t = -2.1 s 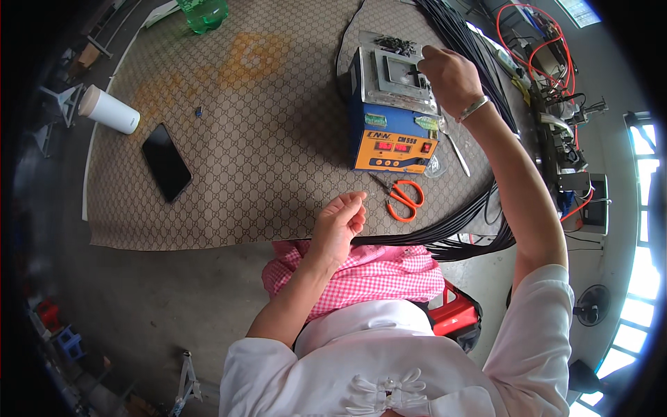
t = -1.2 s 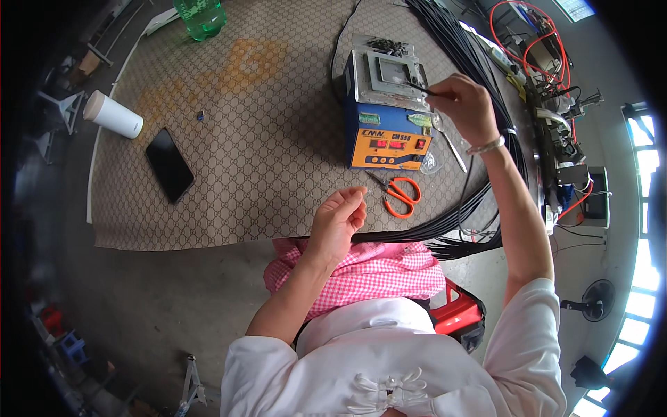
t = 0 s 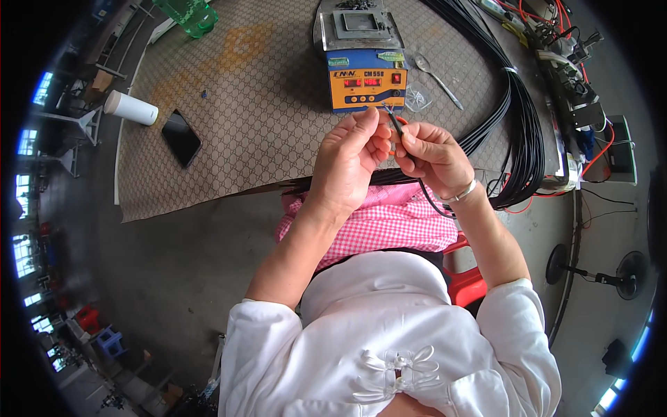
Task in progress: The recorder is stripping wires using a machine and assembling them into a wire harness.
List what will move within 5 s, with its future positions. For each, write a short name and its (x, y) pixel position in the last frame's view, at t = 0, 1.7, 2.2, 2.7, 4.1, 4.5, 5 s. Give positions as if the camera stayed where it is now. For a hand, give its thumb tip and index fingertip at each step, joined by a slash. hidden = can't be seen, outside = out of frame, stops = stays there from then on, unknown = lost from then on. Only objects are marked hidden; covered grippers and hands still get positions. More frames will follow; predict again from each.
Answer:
black cable with stripped end: (422, 187) (456, 105) (448, 102) (432, 139) (484, 220) hidden hidden
right hand: (411, 133)/(400, 135) (389, 29)/(387, 27) (390, 32)/(389, 31) (410, 79)/(403, 80) (468, 221)/(470, 218) (479, 133)/(477, 144) (522, 107)/(519, 116)

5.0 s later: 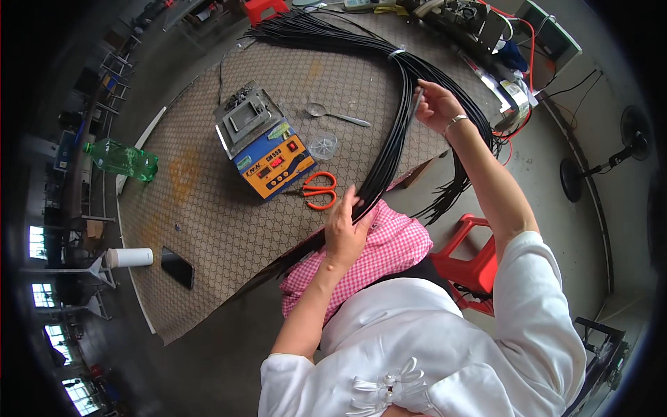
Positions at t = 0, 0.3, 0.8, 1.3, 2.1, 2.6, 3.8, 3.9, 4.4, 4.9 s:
black cable with stripped end: hidden hidden hidden (348, 232) (348, 220) (345, 216) (333, 220) (335, 220) (338, 227) (333, 222)
left hand: (365, 215)/(354, 193) (320, 256)/(317, 250) (322, 255)/(320, 249) (337, 241)/(328, 247) (322, 195)/(319, 208) (326, 195)/(329, 197) (314, 219)/(318, 215) stops
right hand: (418, 83)/(420, 93) (446, 106)/(452, 112) (370, 216)/(364, 211) (360, 230)/(357, 227) (338, 212)/(344, 221) (327, 202)/(348, 214) (342, 217)/(342, 220) (343, 218)/(342, 220) (344, 218)/(341, 227) (339, 225)/(342, 223)

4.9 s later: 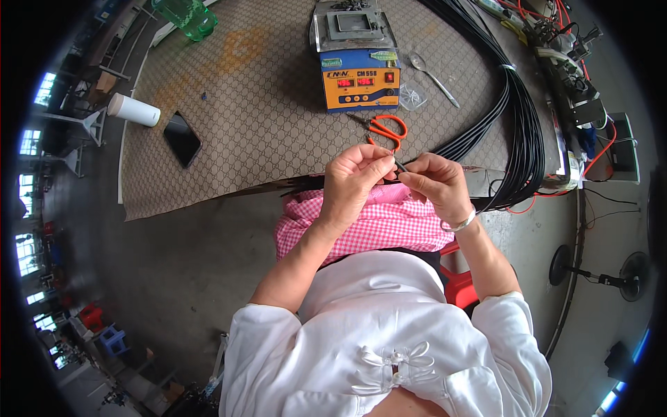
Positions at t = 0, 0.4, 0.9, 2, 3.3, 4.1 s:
black cable with stripped end: (404, 170) (399, 170) (398, 167) (410, 170) (399, 161) (398, 158)
left hand: (388, 159)/(390, 155) (384, 155)/(385, 153) (374, 150)/(385, 156) (383, 149)/(394, 155) (371, 144)/(383, 147) (376, 142)/(383, 143)
right hand: (406, 176)/(409, 176) (403, 173)/(402, 175) (404, 173)/(402, 175) (421, 169)/(410, 166) (410, 161)/(400, 158) (409, 162)/(402, 160)

